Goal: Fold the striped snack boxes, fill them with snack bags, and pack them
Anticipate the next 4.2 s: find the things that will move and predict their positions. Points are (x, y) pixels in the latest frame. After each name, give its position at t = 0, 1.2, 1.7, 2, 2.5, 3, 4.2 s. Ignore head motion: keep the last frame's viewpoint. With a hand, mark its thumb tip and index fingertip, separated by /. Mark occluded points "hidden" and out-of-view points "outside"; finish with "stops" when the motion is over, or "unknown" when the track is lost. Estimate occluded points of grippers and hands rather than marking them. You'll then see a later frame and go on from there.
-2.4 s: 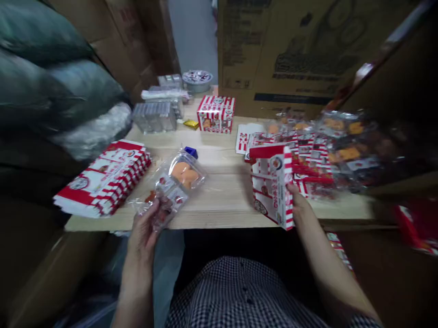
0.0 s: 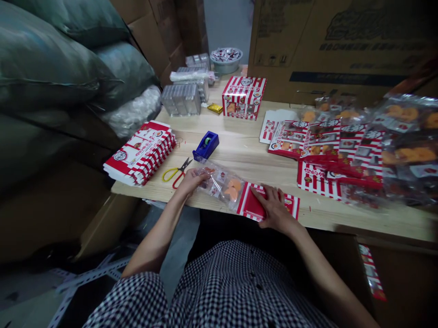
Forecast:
red-and-white striped snack box: (268, 204) (260, 206) (257, 205) (256, 202) (255, 189) (269, 189) (266, 191)
clear plastic snack bag: (219, 184) (224, 191) (229, 185) (230, 184) (247, 169) hidden hidden
left hand: (212, 175)/(211, 174) (219, 182)/(216, 175) (224, 180)/(224, 171) (220, 176)/(223, 166) (247, 182)/(254, 165) (260, 189)/(266, 168) (250, 178)/(260, 168)
right hand: (261, 220)/(252, 188) (250, 221)/(249, 188) (246, 216)/(248, 185) (245, 214)/(246, 184) (237, 200)/(269, 174) (299, 190)/(295, 176) (296, 186)/(288, 169)

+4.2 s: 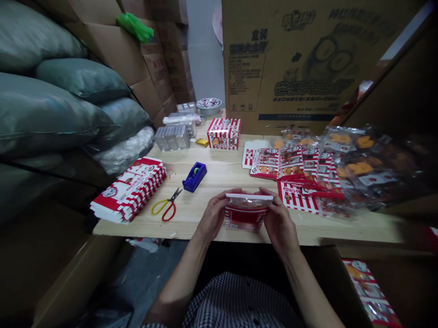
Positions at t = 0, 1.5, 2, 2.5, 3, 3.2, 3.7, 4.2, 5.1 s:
red-and-white striped snack box: (246, 210) (238, 275) (236, 274) (238, 275) (237, 275) (236, 274) (242, 274) (240, 265) (263, 216)
left hand: (232, 200)/(239, 190) (229, 238)/(234, 234) (229, 238)/(232, 237) (226, 243)/(233, 236) (233, 242)/(235, 241) (241, 234)/(235, 237) (235, 244)/(241, 233) (234, 234)/(237, 220) (184, 190)/(177, 182)
right hand: (269, 202)/(262, 189) (253, 238)/(245, 232) (250, 238)/(242, 233) (252, 245)/(245, 236) (251, 241)/(245, 236) (245, 236)/(247, 234) (257, 244)/(255, 242) (250, 234)/(243, 226) (279, 216)/(277, 206)

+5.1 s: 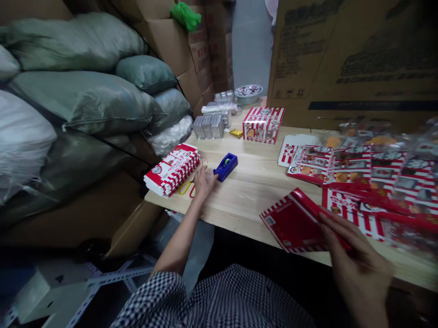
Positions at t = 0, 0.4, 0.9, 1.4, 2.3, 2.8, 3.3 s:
red-and-white striped snack box: (300, 224) (290, 222) (277, 243) (278, 228) (284, 216) (294, 235) outside
left hand: (214, 178)/(208, 169) (220, 169)/(217, 172) (222, 166)/(221, 171) (218, 178)/(215, 183) (290, 221)/(284, 224) (289, 223)/(275, 197) outside
right hand: (324, 231)/(322, 218) (312, 229)/(309, 217) (303, 237)/(300, 225) (306, 229)/(301, 218) (294, 234)/(287, 218) (319, 241)/(308, 230) unknown

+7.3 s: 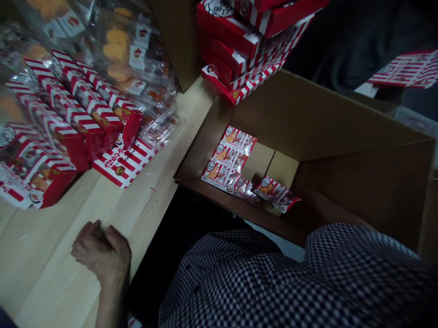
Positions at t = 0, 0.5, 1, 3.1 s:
red-and-white striped snack box: hidden (247, 194) (233, 165) hidden

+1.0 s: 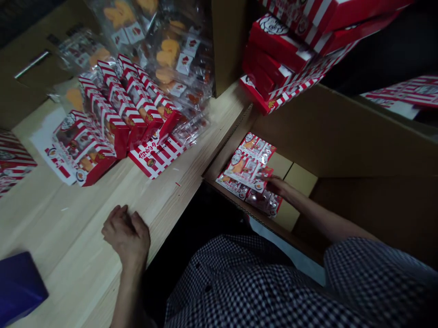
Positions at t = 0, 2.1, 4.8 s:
red-and-white striped snack box: (82, 149) (82, 149) (69, 155)
left hand: (138, 216)/(125, 207) (138, 215)/(123, 204) (69, 171)/(75, 170)

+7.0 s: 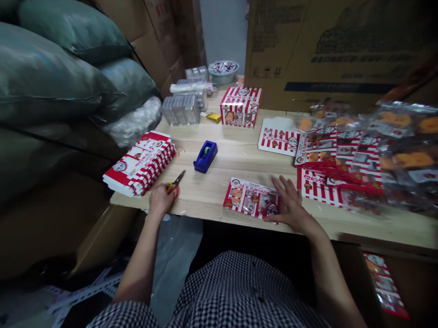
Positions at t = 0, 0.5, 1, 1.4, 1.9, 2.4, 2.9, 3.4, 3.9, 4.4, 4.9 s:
red-and-white striped snack box: (252, 199) (259, 198) (269, 213) (255, 201) (270, 224) (282, 231) (294, 214) (286, 217) (282, 218) (249, 236) (265, 206)
scissors with yellow and red handles: (173, 185) (204, 199) (220, 192) (226, 199) (249, 210) (230, 189) (229, 212) (226, 219) (225, 220) (210, 190) (184, 183)
left hand: (174, 192)/(170, 189) (213, 201)/(207, 206) (231, 198)/(230, 190) (240, 203)/(230, 198) (269, 218)/(260, 214) (237, 198)/(232, 195) (225, 220)/(227, 218) (216, 225)/(222, 219) (217, 227)/(223, 218) (210, 196)/(208, 193) (182, 185)/(179, 186)
right hand: (263, 215)/(271, 180) (258, 213)/(262, 185) (294, 212)/(262, 208) (281, 219)/(289, 190) (263, 244)/(260, 207) (316, 235)/(272, 218) (275, 223)/(285, 192) (270, 229)/(274, 196) (266, 232)/(273, 198) (243, 249)/(243, 212) (253, 220)/(259, 187)

